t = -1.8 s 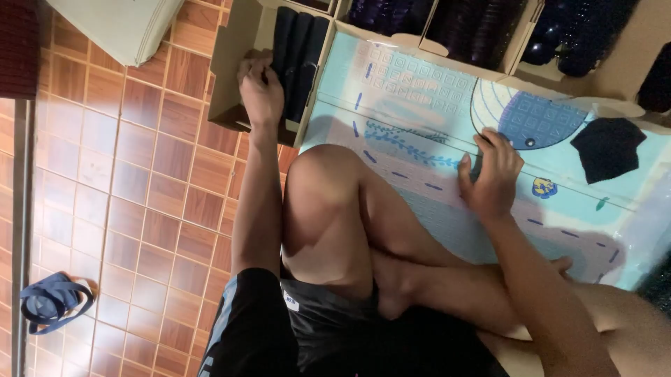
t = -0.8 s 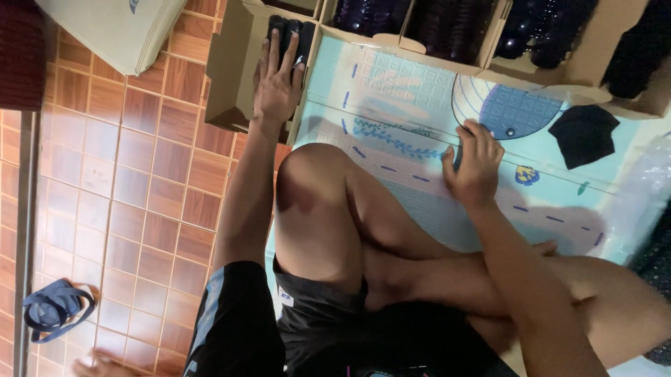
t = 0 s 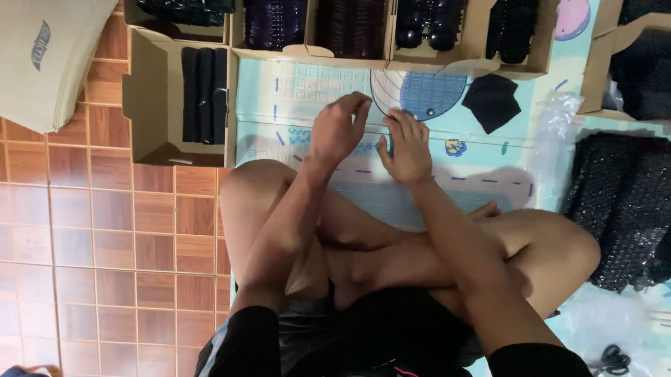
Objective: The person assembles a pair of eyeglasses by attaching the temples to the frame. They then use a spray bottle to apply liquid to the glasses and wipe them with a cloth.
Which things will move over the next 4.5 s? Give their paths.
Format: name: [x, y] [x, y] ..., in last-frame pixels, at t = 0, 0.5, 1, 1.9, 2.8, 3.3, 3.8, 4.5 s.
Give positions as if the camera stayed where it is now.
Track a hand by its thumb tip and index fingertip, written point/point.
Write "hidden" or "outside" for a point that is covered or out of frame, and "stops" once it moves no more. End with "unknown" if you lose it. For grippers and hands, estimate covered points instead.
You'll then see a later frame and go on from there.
left hand: [369, 105]/[369, 102] [379, 115]/[378, 115] [381, 114]/[381, 115] [388, 112]/[390, 110] [385, 110]/[388, 107] [386, 105]/[391, 101] [368, 69]/[378, 61] [346, 50]/[345, 55]
right hand: [382, 138]/[384, 120] [382, 137]/[383, 119] [392, 98]/[388, 92] unknown

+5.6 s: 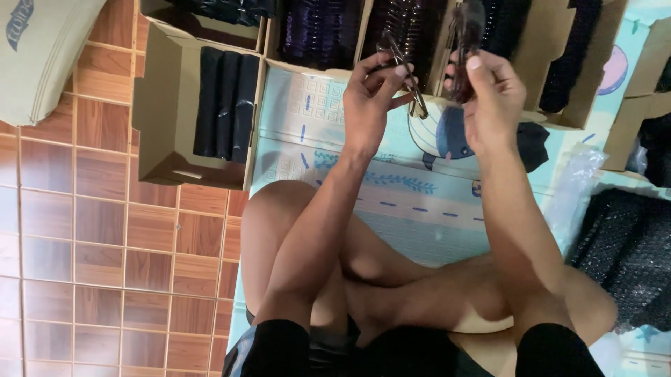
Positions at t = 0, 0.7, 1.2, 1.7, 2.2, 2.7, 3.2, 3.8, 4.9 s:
brown-tinted metal-frame sunglasses: [405, 75] [387, 63] [396, 72] [430, 108] [461, 190] [439, 212] [461, 215] [472, 207] [476, 197]
left hand: [400, 72]/[390, 56] [385, 60]/[377, 51] [398, 71]/[375, 55] [426, 104]/[413, 83] [456, 210]/[449, 180] [439, 212]/[434, 203] [433, 247]/[458, 204] [434, 213]/[447, 185] [444, 200]/[458, 180]
right hand: [470, 63]/[469, 59] outside unknown

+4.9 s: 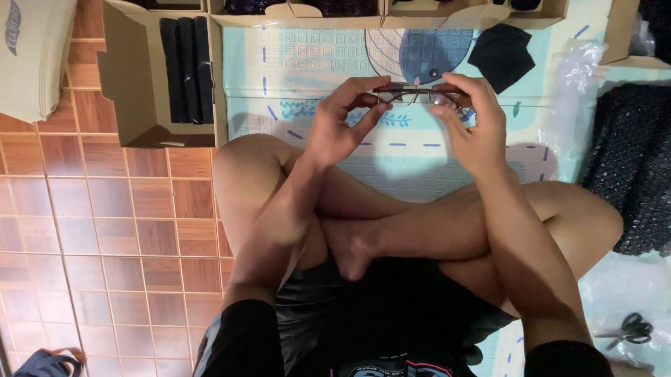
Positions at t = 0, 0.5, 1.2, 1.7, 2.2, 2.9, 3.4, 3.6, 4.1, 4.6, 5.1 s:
brown-tinted metal-frame sunglasses: [416, 95] [413, 97] [415, 96] [413, 98] [405, 98] [396, 105] [399, 103] [399, 104] [407, 102] [407, 114] [399, 110]
left hand: [384, 106]/[386, 76] [366, 99]/[385, 84] [371, 102]/[378, 83] [375, 109]/[379, 81] [387, 111]/[385, 83] [387, 110]/[376, 102] [392, 110]/[375, 93] [388, 110]/[376, 89] [360, 92]/[374, 75] [382, 110]/[402, 92] [365, 102]/[386, 87]
right hand: [433, 104]/[446, 75] [429, 107]/[440, 79] [432, 107]/[444, 81] [427, 111]/[441, 86] [414, 117]/[426, 90] [412, 119]/[414, 109] [416, 116]/[415, 115] [418, 115]/[416, 114] [418, 115]/[433, 88] [413, 130]/[418, 101] [421, 141]/[426, 103]

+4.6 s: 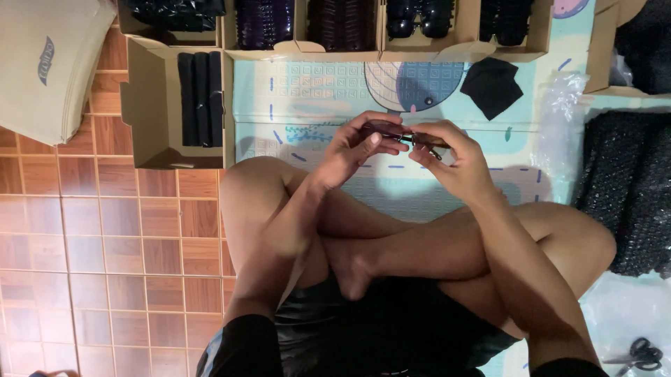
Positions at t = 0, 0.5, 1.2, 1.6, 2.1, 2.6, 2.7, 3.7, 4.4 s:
brown-tinted metal-frame sunglasses: [404, 138] [396, 134] [394, 127] [393, 127] [396, 129] [389, 129] [387, 124] [400, 140] [403, 129]
left hand: [381, 134]/[399, 118] [364, 127]/[384, 113] [361, 124]/[379, 108] [361, 121]/[379, 108] [365, 120]/[384, 108] [380, 126]/[375, 107] [380, 126]/[373, 107] [398, 145]/[390, 116] [397, 140]/[383, 114]
right hand: [410, 153]/[414, 126] [417, 162]/[421, 128] [427, 146]/[428, 124] [424, 152]/[427, 125] [425, 153]/[430, 129] [426, 140]/[424, 128] [419, 144]/[420, 125] [403, 155]/[405, 135] [417, 142]/[431, 119]

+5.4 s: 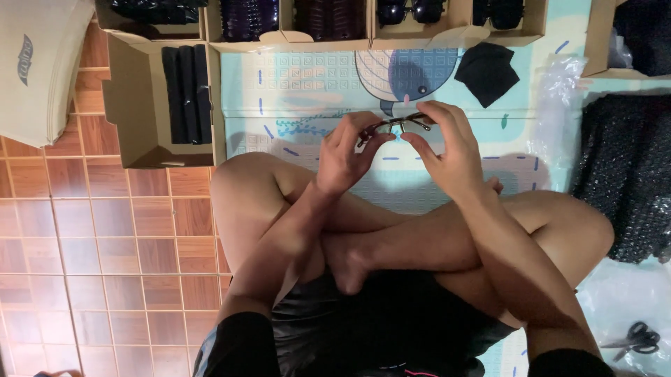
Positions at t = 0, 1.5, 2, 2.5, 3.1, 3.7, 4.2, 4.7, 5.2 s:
brown-tinted metal-frame sunglasses: [395, 123] [401, 121] [409, 116] [395, 129] [397, 136] [390, 136] [395, 138] [382, 124] [359, 108]
left hand: [390, 133]/[380, 119] [387, 135]/[393, 114] [368, 125]/[371, 108] [389, 139]/[393, 122] [393, 142]/[392, 123] [392, 136]/[391, 117] [397, 137]/[386, 128] [373, 116]/[371, 92] [349, 102]/[350, 83]
right hand: [407, 130]/[421, 103] [419, 130]/[424, 104] [435, 125]/[440, 98] [412, 137]/[414, 113] [407, 133]/[407, 120] [403, 138]/[396, 139] [399, 142]/[403, 141] [421, 123]/[416, 129] [422, 121]/[417, 121]

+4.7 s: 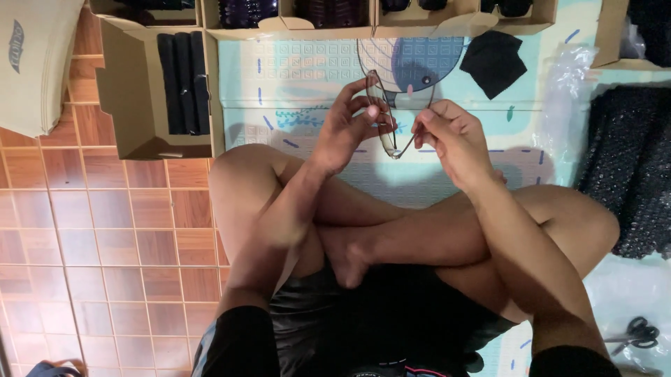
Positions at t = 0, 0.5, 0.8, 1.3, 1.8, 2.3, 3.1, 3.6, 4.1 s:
brown-tinted metal-frame sunglasses: [385, 115] [361, 99] [392, 148] [395, 149] [392, 155] [397, 152] [413, 137] [416, 135] [411, 132]
left hand: [376, 107]/[374, 82] [351, 93]/[352, 73] [390, 133]/[407, 116] [396, 139]/[417, 127] [398, 146]/[418, 136] [398, 149]/[417, 139] [397, 138]/[416, 136] [397, 137]/[416, 136] [392, 131]/[414, 133]
right hand: [425, 115]/[420, 121] [427, 113]/[421, 112] [411, 124]/[423, 93] [415, 124]/[427, 105] [439, 114]/[425, 116] [414, 118]/[422, 118] [436, 112]/[453, 104] [454, 104]/[458, 106] [419, 126]/[432, 105]

